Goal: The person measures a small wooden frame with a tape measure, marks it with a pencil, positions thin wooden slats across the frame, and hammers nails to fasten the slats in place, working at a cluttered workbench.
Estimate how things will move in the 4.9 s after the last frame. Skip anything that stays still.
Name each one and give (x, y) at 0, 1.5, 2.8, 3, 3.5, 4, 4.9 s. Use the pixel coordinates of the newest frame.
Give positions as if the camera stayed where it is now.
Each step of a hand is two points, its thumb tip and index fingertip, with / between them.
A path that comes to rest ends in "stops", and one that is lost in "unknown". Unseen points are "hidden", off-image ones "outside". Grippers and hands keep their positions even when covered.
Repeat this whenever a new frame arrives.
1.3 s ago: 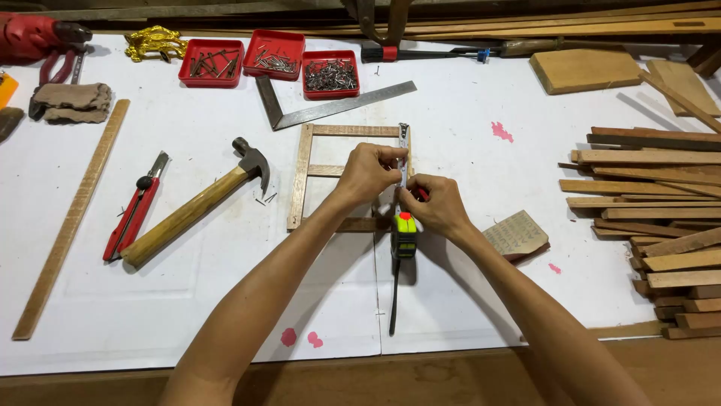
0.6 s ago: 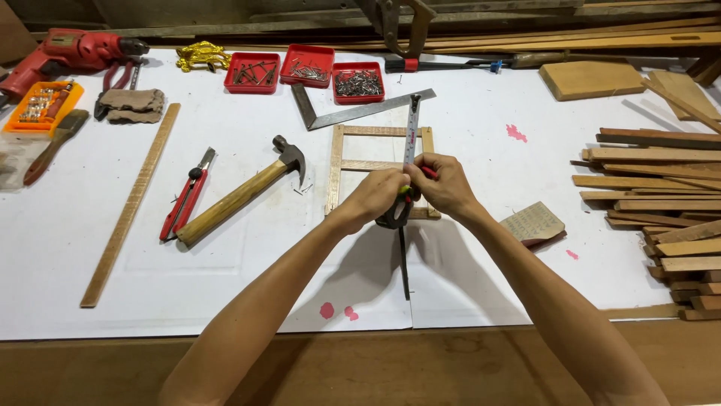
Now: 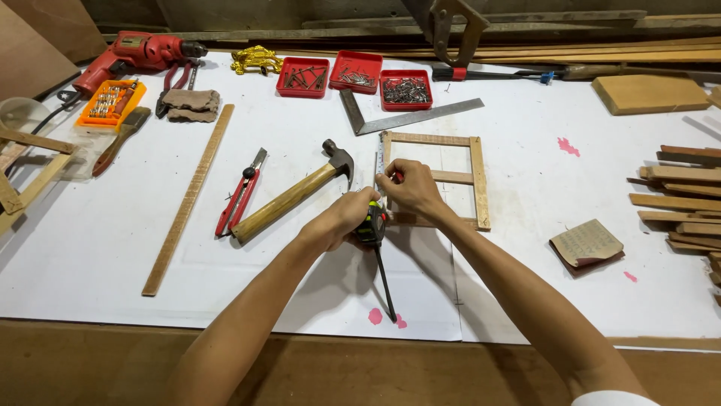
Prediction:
black and green tape measure: (371, 223) (366, 238) (372, 242) (373, 246) (375, 241) stops
short red pencil: (397, 175) (393, 157) (399, 161) (399, 166) (412, 154) (403, 160) (402, 182)
left hand: (374, 193)/(381, 215) (369, 208)/(362, 191) (375, 210)/(374, 168) (375, 214)/(370, 171) (377, 212)/(373, 169) (378, 213)/(371, 171) (376, 208)/(367, 174)
right hand: (380, 177)/(388, 184) (375, 175)/(383, 161) (392, 175)/(386, 162) (398, 181)/(394, 150) (402, 158)/(400, 163) (393, 161)/(392, 167) (390, 180)/(386, 175)

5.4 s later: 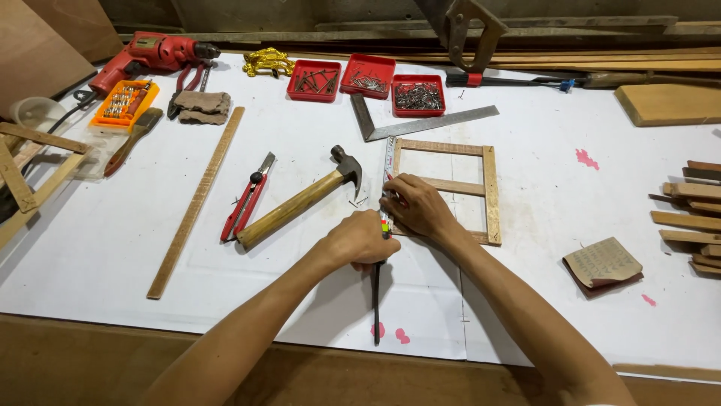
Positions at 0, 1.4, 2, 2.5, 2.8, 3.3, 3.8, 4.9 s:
black and green tape measure: (382, 235) (361, 201) (349, 192) (305, 139) (301, 125) (297, 121) stops
short red pencil: hidden (387, 176) (377, 168) (330, 140) (320, 120) (321, 129) stops
left hand: (391, 246)/(371, 257) (363, 223)/(351, 210) (349, 208)/(341, 196) (310, 142)/(297, 126) (301, 138)/(287, 112) (297, 137)/(284, 112) (353, 149)/(346, 139) (398, 193)/(381, 194)
right hand: (384, 202)/(387, 191) (395, 198)/(384, 184) (377, 197)/(367, 173) (326, 149)/(315, 131) (311, 127)/(308, 113) (306, 126)/(308, 118) (372, 149)/(373, 141) (410, 185)/(408, 175)

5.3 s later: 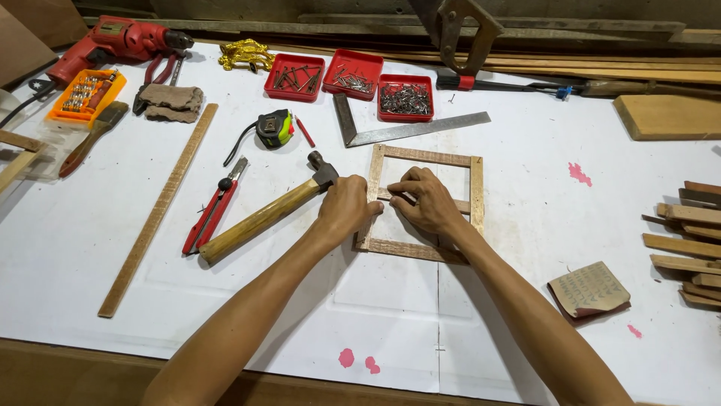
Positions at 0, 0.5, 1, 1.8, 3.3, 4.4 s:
left hand: (381, 209)/(363, 209) (382, 212)/(362, 212) (359, 198)/(345, 183) (179, 200)/(178, 198) (164, 187)/(165, 189) (359, 200)/(357, 185)
right hand: (391, 202)/(390, 190) (393, 203)/(393, 188) (407, 189)/(410, 175) (212, 202)/(201, 192) (186, 200)/(182, 190) (380, 185)/(377, 182)

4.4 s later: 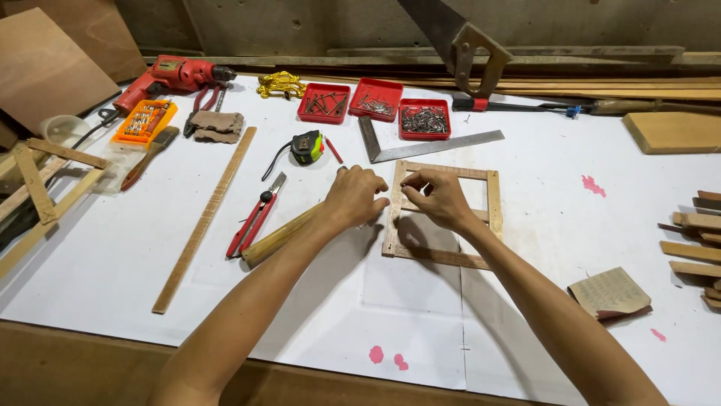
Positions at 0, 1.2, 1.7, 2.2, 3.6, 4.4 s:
claw hammer with wooden handle: (293, 229) (293, 229) (293, 229) (293, 229) (328, 209) (511, 233)
left hand: (386, 203)/(383, 190) (390, 217)/(393, 197) (392, 202)/(386, 205) (389, 200)/(391, 191) (349, 210)/(337, 199) (537, 226)/(522, 209)
right hand: (405, 189)/(403, 187) (397, 199)/(398, 197) (401, 200)/(398, 198) (401, 199)/(400, 196) (370, 194)/(366, 182) (525, 192)/(510, 206)

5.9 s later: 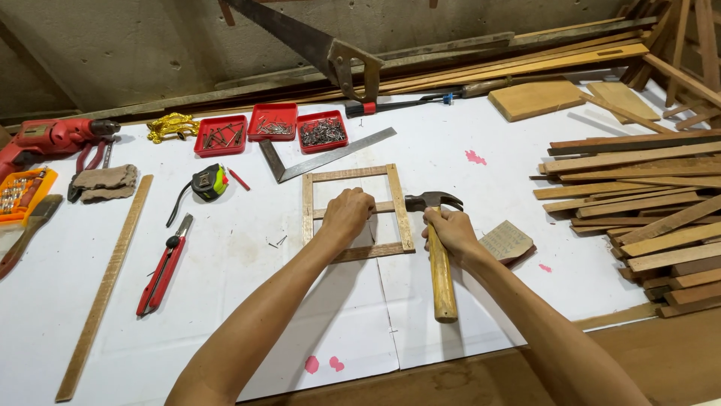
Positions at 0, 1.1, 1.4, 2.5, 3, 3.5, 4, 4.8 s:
claw hammer with wooden handle: (438, 248) (335, 215) (254, 221) (251, 221) (252, 210) (252, 215) (248, 224) (254, 229)
left hand: (366, 210)/(367, 215) (351, 225)/(337, 188) (268, 214)/(261, 199) (257, 229)/(274, 194) (259, 219)/(271, 181) (259, 225)/(269, 185) (251, 232)/(249, 204) (256, 238)/(263, 209)
right hand: (427, 209)/(422, 225) (338, 173)/(340, 183) (295, 195)/(294, 188) (295, 230)/(294, 199) (292, 235)/(296, 196) (294, 233)/(297, 198) (289, 237)/(289, 199) (291, 242)/(294, 211)

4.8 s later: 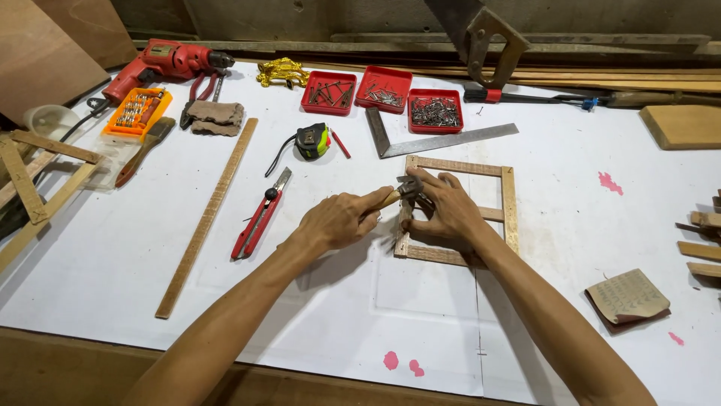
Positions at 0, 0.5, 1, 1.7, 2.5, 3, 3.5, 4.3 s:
claw hammer with wooden handle: (372, 206) (337, 201) stops
left hand: (376, 218)/(389, 189) (349, 209)/(350, 188) (350, 207)/(347, 191) (367, 218)/(364, 219) (492, 215)/(493, 208) (505, 227)/(503, 212) (507, 221)/(506, 210) (507, 221)/(505, 211)
right hand: (404, 229)/(409, 195) (420, 216)/(423, 186) (423, 210)/(425, 201) (406, 209)/(404, 202) (502, 216)/(506, 212) (543, 216)/(540, 215) (534, 215)/(532, 215) (528, 215)/(526, 216)

